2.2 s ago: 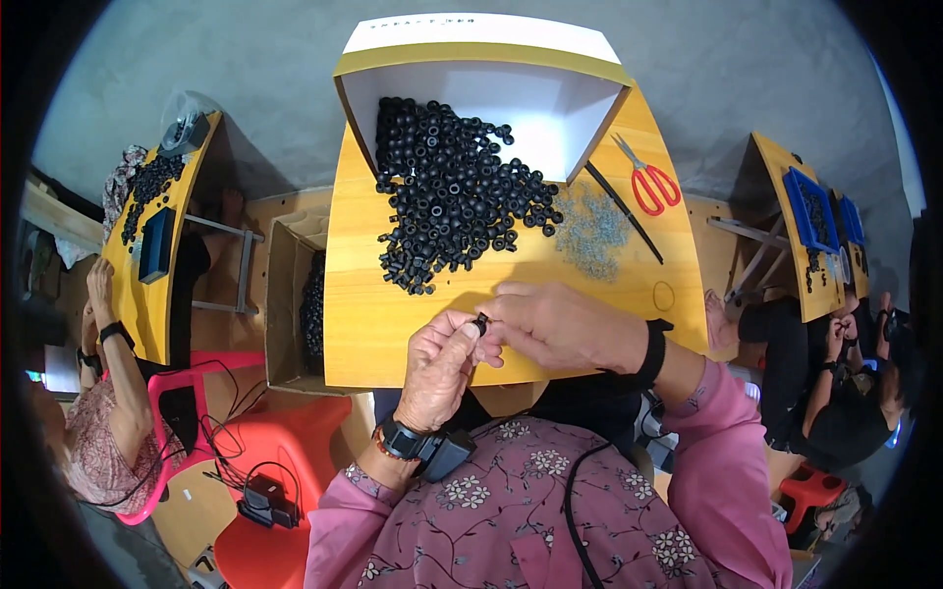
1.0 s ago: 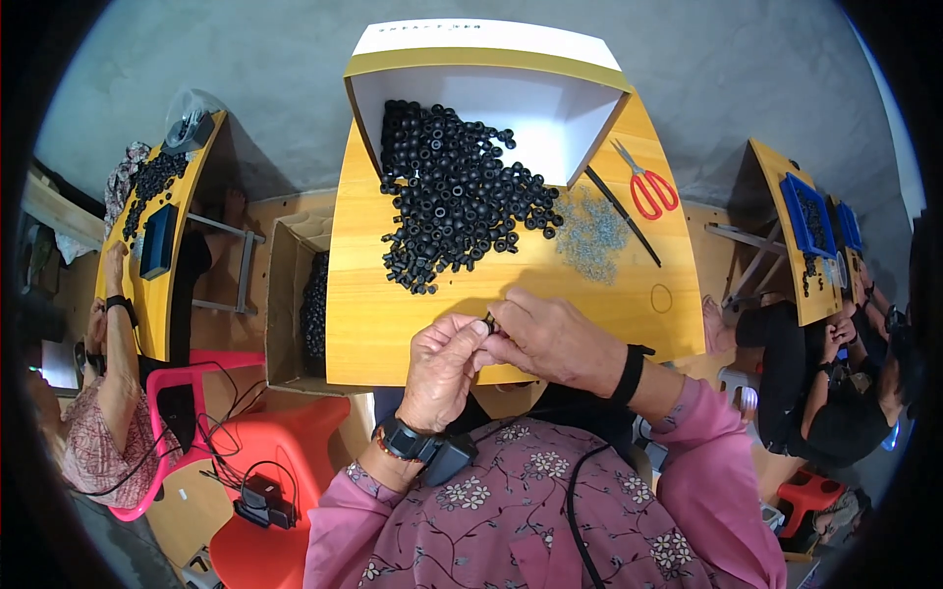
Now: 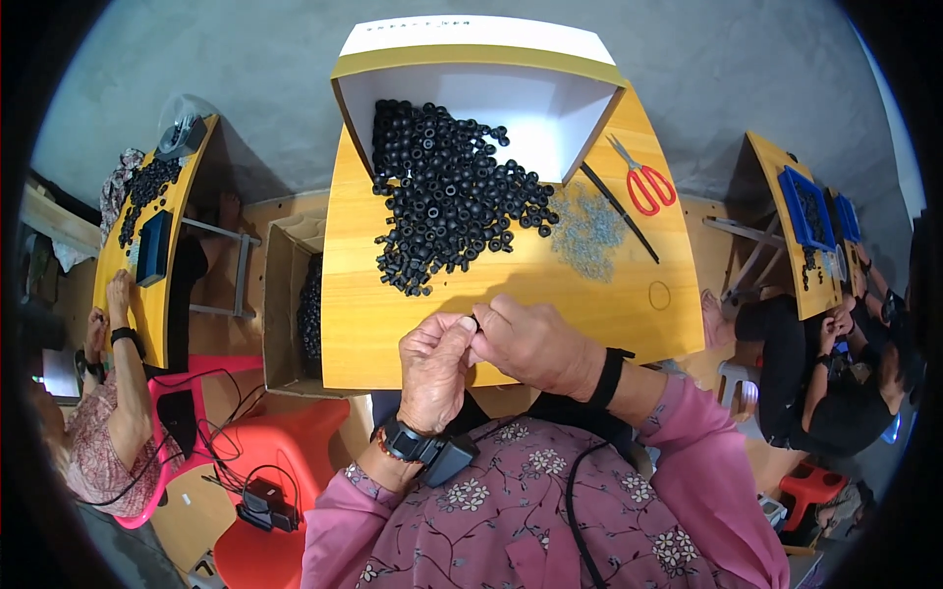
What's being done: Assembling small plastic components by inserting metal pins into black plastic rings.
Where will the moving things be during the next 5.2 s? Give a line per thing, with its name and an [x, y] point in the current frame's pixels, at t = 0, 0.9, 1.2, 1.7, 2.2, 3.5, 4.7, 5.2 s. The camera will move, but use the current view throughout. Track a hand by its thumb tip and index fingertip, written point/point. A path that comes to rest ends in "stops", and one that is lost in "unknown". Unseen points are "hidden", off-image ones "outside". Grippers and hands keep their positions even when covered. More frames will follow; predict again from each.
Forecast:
left hand: [464, 320]/[473, 324] [472, 327]/[482, 332] [451, 324]/[463, 326] [266, 310]/[274, 304] [359, 314]/[348, 303] [454, 258]/[460, 242] [488, 445]/[486, 430] [502, 454]/[496, 431]
right hand: [477, 346]/[487, 328] [482, 349]/[493, 329] [500, 354]/[503, 320] [587, 347]/[588, 335] [640, 256]/[641, 257] [630, 353]/[631, 344] [519, 442]/[511, 434] [521, 445]/[512, 437]

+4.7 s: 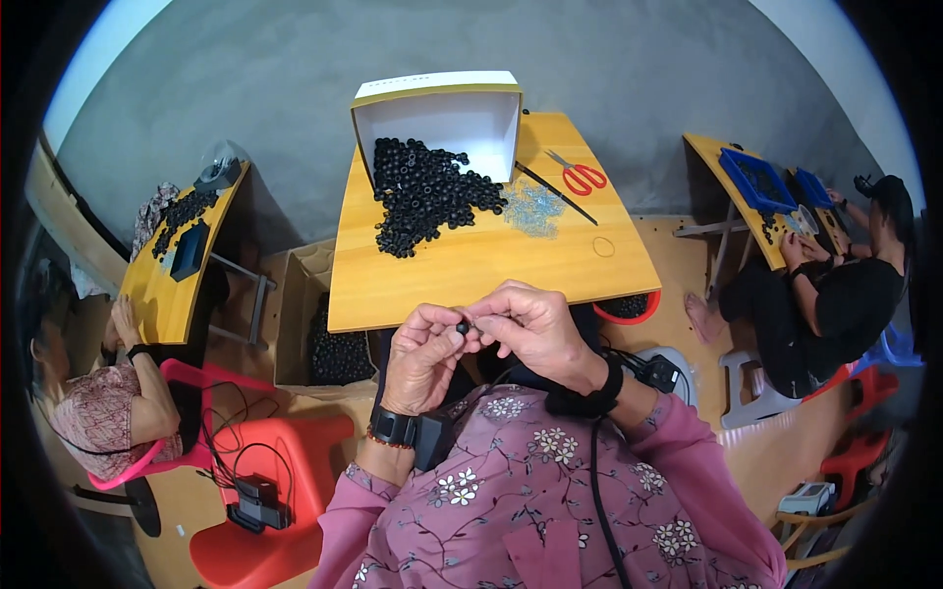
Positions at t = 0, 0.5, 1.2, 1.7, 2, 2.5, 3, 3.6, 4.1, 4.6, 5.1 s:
black plastic ring: [463, 327] [470, 333] [465, 327] [437, 316] [420, 314] [422, 313] [457, 332] stops
small black plastic insert: hidden hidden hidden hidden hidden [441, 267] [474, 319] [470, 323] [467, 326] [463, 329] hidden
left hand: [455, 334]/[452, 320] [466, 336]/[460, 317] [460, 330]/[457, 318] [433, 319]/[428, 309] [418, 316]/[410, 307] [419, 316]/[413, 307] [453, 334]/[452, 321] [452, 333]/[452, 319] [454, 334]/[454, 321] [460, 337]/[453, 323] [462, 338]/[453, 325]
right hand: [479, 321]/[471, 316] [482, 325]/[472, 317] [480, 323]/[466, 321] [459, 271]/[454, 261] [419, 255]/[421, 245] [443, 266]/[443, 262] [484, 320]/[475, 312] [484, 324]/[473, 318] [480, 321]/[465, 319] [483, 320]/[463, 320] [477, 329]/[459, 326]

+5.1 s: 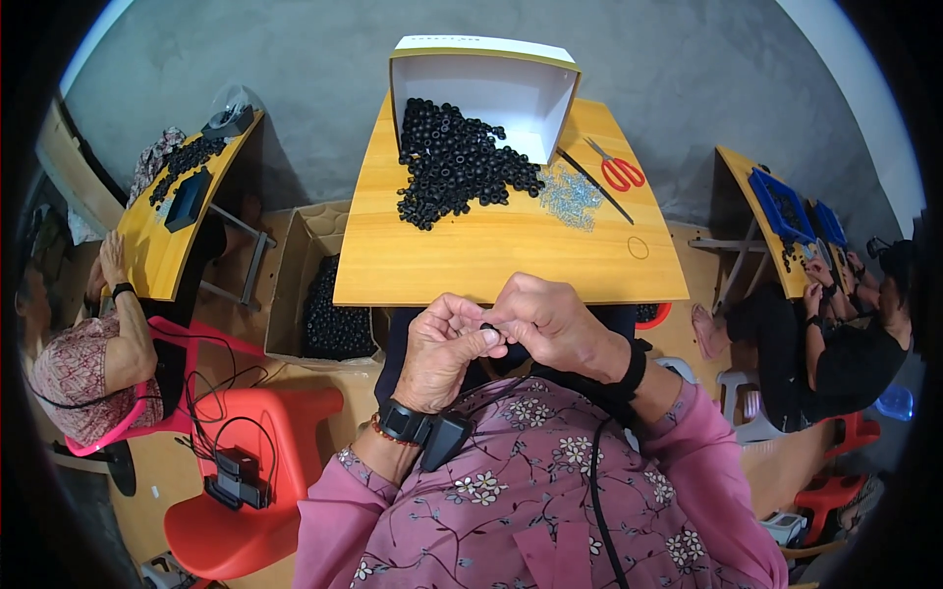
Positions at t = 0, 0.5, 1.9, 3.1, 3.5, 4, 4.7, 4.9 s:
left hand: [491, 330]/[482, 314] [486, 327]/[487, 312] [480, 324]/[483, 321] [472, 317]/[476, 318] [468, 312]/[478, 316] [479, 320]/[484, 324] stops
right hand: [509, 322]/[490, 317] [512, 316]/[502, 310] [503, 325]/[497, 322] [480, 344]/[491, 326] [489, 335]/[505, 323] [489, 337]/[504, 324] stops

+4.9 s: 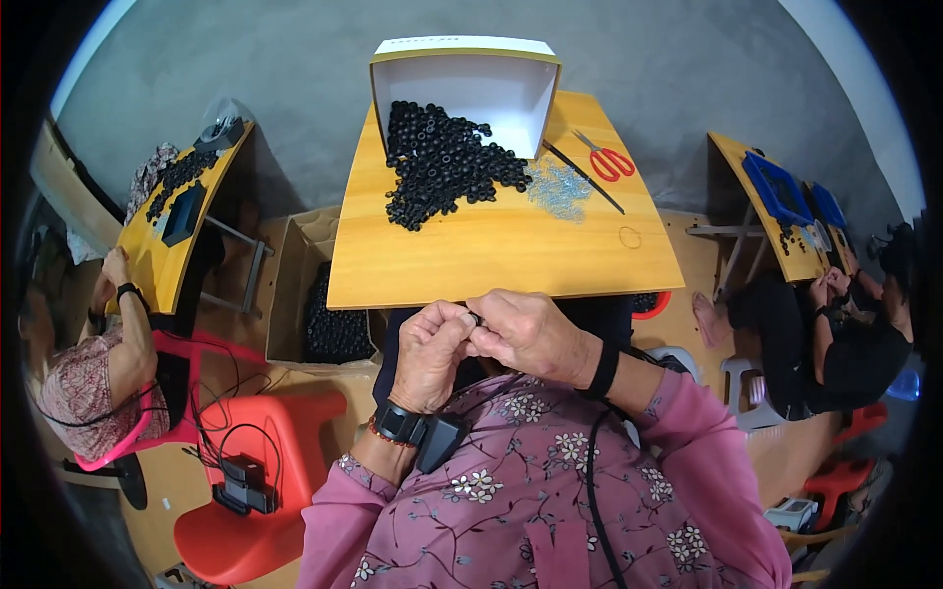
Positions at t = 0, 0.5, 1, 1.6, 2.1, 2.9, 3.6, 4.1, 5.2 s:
left hand: [464, 317]/[469, 322] [303, 290]/[314, 287] [292, 283]/[267, 288] [365, 264]/[352, 248] [400, 256]/[393, 245] [470, 237]/[464, 189] [480, 218]/[479, 180] [477, 244]/[485, 201] [480, 203]/[480, 189]
right hand: [476, 339]/[482, 320] [536, 298]/[544, 297] [587, 224]/[585, 220] [594, 227]/[592, 227] [600, 226]/[597, 225] [605, 246]/[608, 247] [600, 252]/[604, 252] [602, 252]/[606, 253] [610, 245]/[610, 242]

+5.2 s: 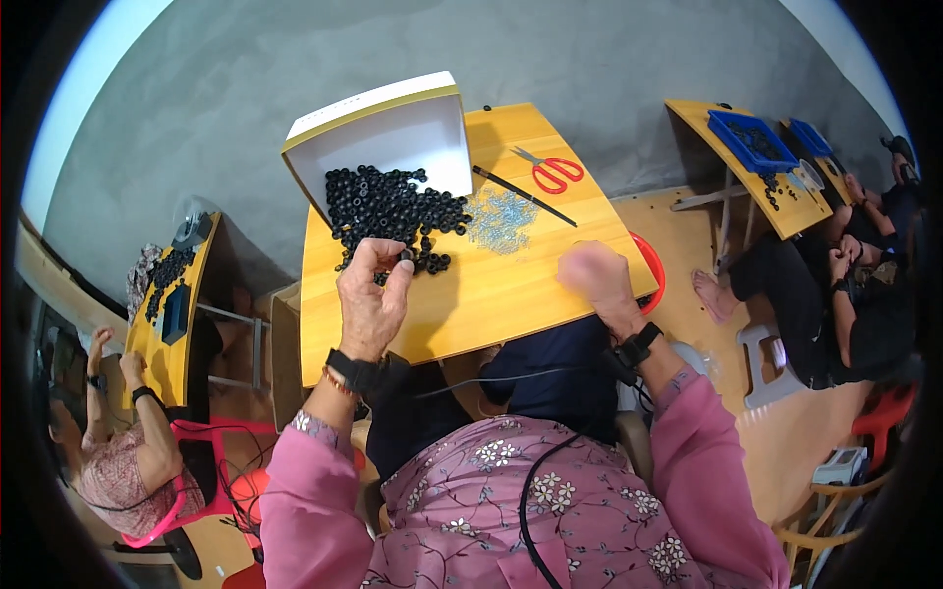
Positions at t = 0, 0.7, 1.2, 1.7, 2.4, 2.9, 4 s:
black plastic ring: [405, 256] [418, 366] [432, 378] [422, 372] [392, 361] [390, 358] [421, 375]
small black plastic insert: hidden hidden hidden hidden [449, 258] hidden [437, 352]
left hand: [407, 266]/[402, 253] [413, 371]/[417, 355] [428, 379]/[426, 370] [422, 377]/[422, 367] [386, 362]/[389, 348] [386, 360]/[391, 349] [418, 380]/[419, 363]
right hand: [566, 263]/[566, 260] [441, 356]/[429, 354] [445, 373]/[418, 369] [441, 373]/[424, 370] [464, 265]/[460, 254] [462, 269]/[462, 269] [445, 355]/[435, 343]

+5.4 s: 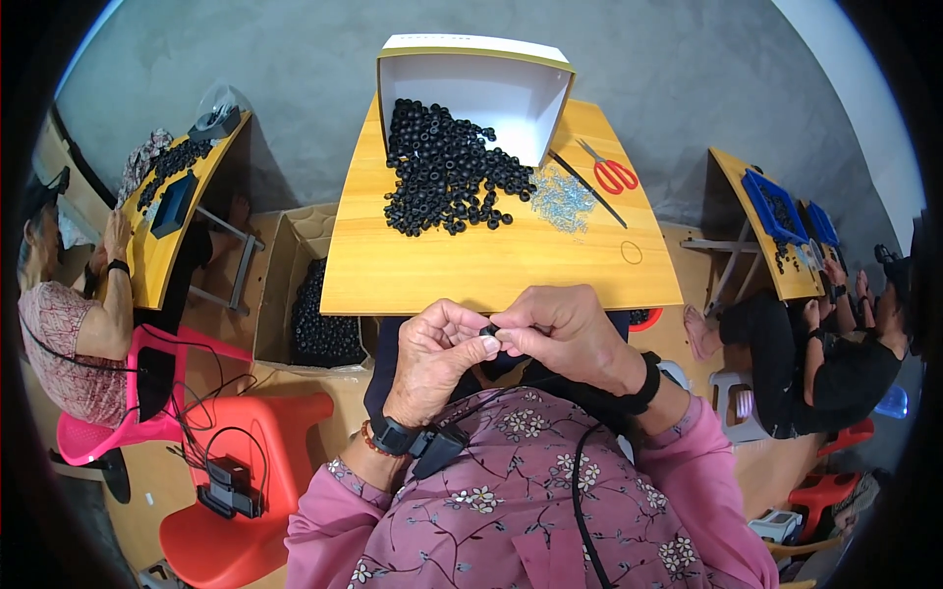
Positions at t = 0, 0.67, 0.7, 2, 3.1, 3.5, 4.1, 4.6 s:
left hand: [493, 342]/[483, 324] [478, 334]/[483, 324] [478, 333]/[483, 325] [472, 323]/[480, 327] stops
right hand: [507, 336]/[500, 329] [502, 332]/[493, 323] [502, 333]/[494, 324] [489, 353]/[497, 330] [486, 347]/[483, 317] [481, 345]/[475, 310] [484, 343]/[506, 329] [482, 345]/[500, 324]

